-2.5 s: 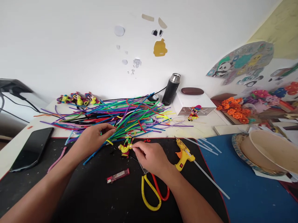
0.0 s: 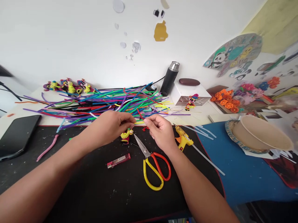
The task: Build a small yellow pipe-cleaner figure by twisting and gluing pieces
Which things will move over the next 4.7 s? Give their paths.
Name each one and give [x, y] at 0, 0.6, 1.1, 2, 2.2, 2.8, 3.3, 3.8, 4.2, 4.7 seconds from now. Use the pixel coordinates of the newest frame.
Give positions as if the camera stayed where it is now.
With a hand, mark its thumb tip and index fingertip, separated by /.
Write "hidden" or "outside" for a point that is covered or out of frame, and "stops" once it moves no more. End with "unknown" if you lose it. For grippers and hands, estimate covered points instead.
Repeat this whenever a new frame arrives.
red lighter: [119, 160] [119, 160] [116, 164] [125, 118] [131, 124] [137, 124] [139, 123] [140, 123] [140, 116] hidden
short yellow pipe cleaner piece: [139, 122] [125, 99] [123, 103] [121, 94] [129, 103] [136, 109] [137, 112] [132, 106] stops
left hand: [134, 124]/[134, 125] [123, 104]/[122, 109] [121, 107]/[124, 107] [121, 100]/[120, 107] [129, 108]/[127, 113] [133, 111]/[134, 114] [135, 113]/[135, 115] [135, 109]/[131, 111] [135, 109]/[131, 112] [131, 109]/[128, 112]
right hand: [145, 119]/[146, 124] [142, 152]/[143, 150] [117, 165]/[122, 159] [122, 114]/[123, 119] [127, 114]/[126, 122] [133, 113]/[132, 121] [137, 109]/[134, 120] [140, 110]/[131, 122] [142, 107]/[140, 120] [145, 107]/[141, 124]

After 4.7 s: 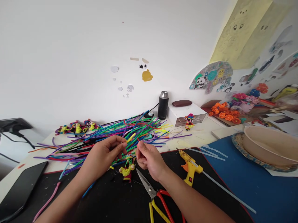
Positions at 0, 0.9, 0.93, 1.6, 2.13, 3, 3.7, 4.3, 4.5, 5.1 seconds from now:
short yellow pipe cleaner piece: [131, 138] [133, 140] [133, 141] [135, 146] stops
left hand: [129, 143]/[127, 145] [136, 148]/[126, 155] [136, 148]/[126, 156] [135, 151]/[125, 161] [134, 150]/[125, 157] [135, 151]/[127, 157] [132, 150]/[129, 152] [134, 149]/[131, 155] [133, 148]/[129, 154] [136, 152]/[125, 160]
right hand: [139, 140]/[139, 157] [136, 143]/[143, 155] [136, 143]/[143, 155] [137, 145]/[143, 156] [134, 144]/[142, 157] [137, 145]/[143, 157] [136, 146]/[143, 157] [137, 143]/[144, 155] [138, 143]/[145, 154] [135, 147]/[142, 158]

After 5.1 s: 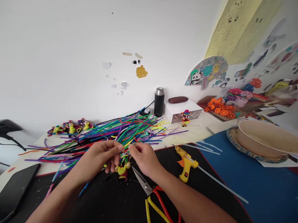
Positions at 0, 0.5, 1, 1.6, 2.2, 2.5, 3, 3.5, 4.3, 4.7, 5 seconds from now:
left hand: [130, 150]/[119, 159] [127, 146]/[118, 159] [126, 144]/[117, 156] [127, 144]/[118, 156] [129, 147]/[118, 157] [127, 144]/[117, 157] [128, 145]/[117, 158] [128, 146]/[118, 157] [129, 146]/[123, 155] [125, 150]/[124, 150] [125, 151]/[124, 150]

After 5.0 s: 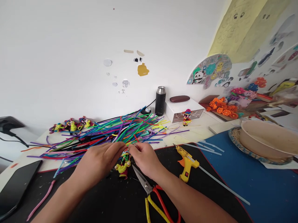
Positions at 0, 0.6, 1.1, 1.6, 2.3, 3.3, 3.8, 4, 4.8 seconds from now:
red lighter: hidden hidden hidden hidden [136, 145] [144, 134] hidden hidden hidden
left hand: [125, 149]/[124, 149] [129, 146]/[121, 159] [130, 147]/[119, 156] [129, 148]/[119, 156] [125, 140]/[116, 153] [131, 154]/[124, 154] [126, 145]/[118, 153] [127, 144]/[119, 154] [128, 148]/[121, 154]
right hand: [129, 146]/[137, 156] [128, 148]/[137, 157] [125, 149]/[131, 160] [124, 150]/[134, 160] [125, 143]/[134, 152] [137, 133]/[143, 141] [130, 138]/[133, 152] [127, 141]/[134, 156] [124, 149]/[133, 161]

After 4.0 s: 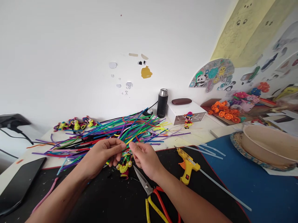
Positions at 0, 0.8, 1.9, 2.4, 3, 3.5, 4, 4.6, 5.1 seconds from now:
short yellow pipe cleaner piece: [129, 141] [130, 143] [130, 145] [130, 145] [130, 145] [129, 148] [116, 136] [113, 136] [119, 142]
left hand: [130, 145]/[122, 154] [131, 148]/[124, 154] [130, 147]/[124, 155] [128, 148]/[126, 151] [128, 147]/[126, 150] [133, 149]/[126, 156] [124, 141]/[120, 149] [127, 149]/[120, 152] [129, 150]/[122, 154]
right hand: [130, 142]/[136, 156] [127, 150]/[135, 161] [129, 148]/[135, 159] [131, 147]/[138, 157] [129, 148]/[137, 159] [128, 149]/[135, 160] [130, 141]/[132, 153] [140, 145]/[140, 141] [148, 142]/[149, 140]

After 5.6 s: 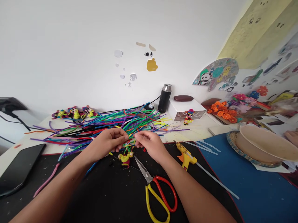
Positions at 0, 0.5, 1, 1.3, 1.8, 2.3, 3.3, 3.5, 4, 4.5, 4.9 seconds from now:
short yellow pipe cleaner piece: [130, 138] [135, 141] [137, 143] [139, 143] [138, 145] [137, 146] [135, 147] [136, 150] [130, 163] [129, 149] [142, 138]
left hand: [135, 139]/[127, 142] [140, 143]/[133, 149] [147, 122]/[143, 125] [156, 122]/[155, 123] [161, 126]/[159, 126] [156, 120]/[155, 115] [157, 116]/[153, 117] [146, 124]/[143, 127] [132, 140]/[126, 143] [126, 137]/[120, 139] [107, 132]/[103, 138]
right hand: [135, 134]/[134, 137] [135, 133]/[135, 138] [137, 134]/[134, 142] [138, 133]/[135, 141] [136, 135]/[133, 143] [133, 137]/[132, 146] [133, 136]/[133, 146] [133, 140]/[134, 150] [121, 156]/[126, 161] [127, 141]/[128, 151] [138, 130]/[138, 139]

